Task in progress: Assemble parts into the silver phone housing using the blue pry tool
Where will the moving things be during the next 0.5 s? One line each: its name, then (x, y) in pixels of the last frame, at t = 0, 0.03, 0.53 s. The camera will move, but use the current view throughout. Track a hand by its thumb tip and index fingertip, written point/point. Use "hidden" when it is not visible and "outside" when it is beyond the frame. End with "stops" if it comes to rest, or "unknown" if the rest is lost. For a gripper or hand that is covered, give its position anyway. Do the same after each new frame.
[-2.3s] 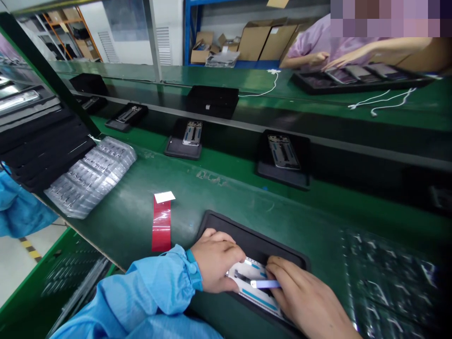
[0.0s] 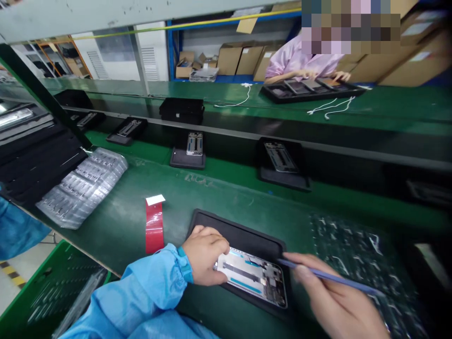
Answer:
blue pry tool: (328, 277) (315, 273) (294, 278)
right hand: (303, 269)/(287, 255) (295, 268)/(282, 256) (267, 264)/(264, 263)

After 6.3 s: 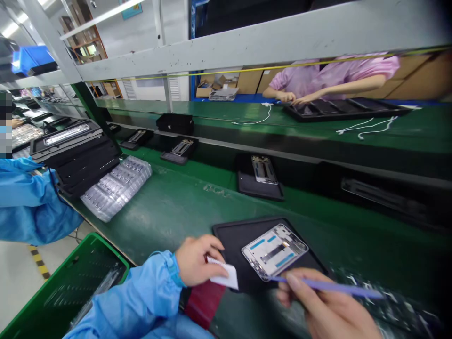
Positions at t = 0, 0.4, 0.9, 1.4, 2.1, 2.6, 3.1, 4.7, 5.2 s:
blue pry tool: (326, 286) (292, 256) (295, 259) (291, 259) (307, 274) (435, 324) (367, 278) (445, 299) (307, 283)
silver phone housing: (275, 250) (275, 250) (275, 250) (275, 250) (275, 250) (269, 251) (251, 275) (257, 282) (244, 276)
black tray: (265, 254) (265, 254) (265, 254) (265, 254) (265, 254) (261, 251) (257, 268) (253, 268) (253, 268)
red film strip with white tab: (210, 293) (186, 243) (186, 243) (185, 243) (187, 243) (186, 235) stops
small dark phone part: hidden hidden hidden hidden hidden hidden hidden (397, 300) (282, 279)
left hand: (227, 271)/(221, 246) (185, 215)/(183, 208) (185, 214)/(183, 209) (184, 214)/(181, 208) (183, 212)/(181, 207) (292, 323)/(297, 294) (239, 290)/(228, 285) (271, 281)/(264, 275) (288, 288)/(283, 278)
right hand: (284, 266)/(278, 275) (269, 252)/(269, 263) (274, 253)/(275, 267) (272, 255)/(273, 267) (284, 267)/(279, 269) (420, 314)/(404, 309) (379, 289)/(369, 287) (395, 288)/(388, 298) (287, 280)/(284, 281)

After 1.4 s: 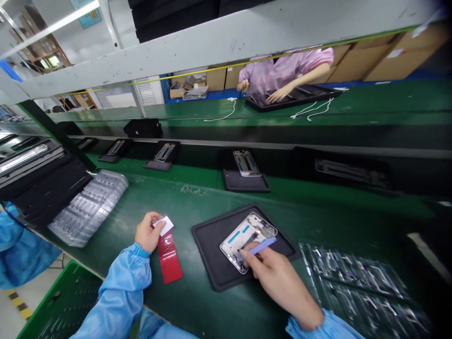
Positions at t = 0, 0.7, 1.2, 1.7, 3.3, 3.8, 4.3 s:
blue pry tool: (258, 248) (272, 260) (375, 278) (324, 249) (373, 257) (272, 269) (262, 289)
silver phone housing: (248, 241) (248, 241) (245, 242) (230, 271) (231, 279) (220, 276) (226, 272)
black tray: (240, 247) (240, 247) (238, 243) (235, 263) stops
small dark phone part: hidden hidden hidden hidden (342, 267) (252, 271) (246, 280)
left hand: (164, 221)/(160, 216) (161, 221)/(158, 216) (268, 311)/(270, 280) (218, 290)/(209, 287) (242, 275)/(235, 271) (257, 278)/(252, 269) (237, 277)/(236, 259)
right hand: (242, 248)/(246, 259) (251, 258)/(250, 261) (364, 273)/(353, 270) (334, 257)/(327, 257) (339, 256)/(337, 266) (254, 271)/(255, 271) (261, 281)/(253, 276)

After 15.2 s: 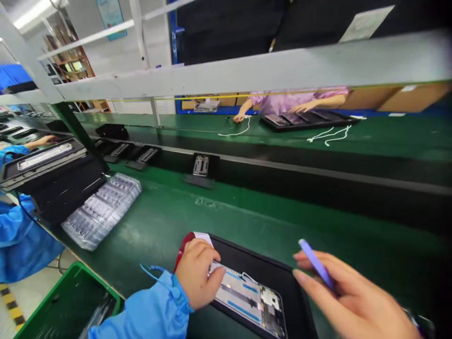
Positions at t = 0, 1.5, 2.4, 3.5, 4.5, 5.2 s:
blue pry tool: (316, 264) (263, 288) (271, 311) (248, 295) (247, 290) (246, 290)
left hand: (221, 267)/(222, 261) (248, 291)/(248, 278) (242, 286)/(246, 277) (235, 282)/(240, 269) (236, 283)/(240, 268) (236, 286)/(241, 268)
right hand: (301, 266)/(300, 256) (255, 291)/(249, 281) (265, 303)/(256, 292) (258, 289)/(249, 281) (251, 288)/(247, 281) (252, 294)/(245, 278)

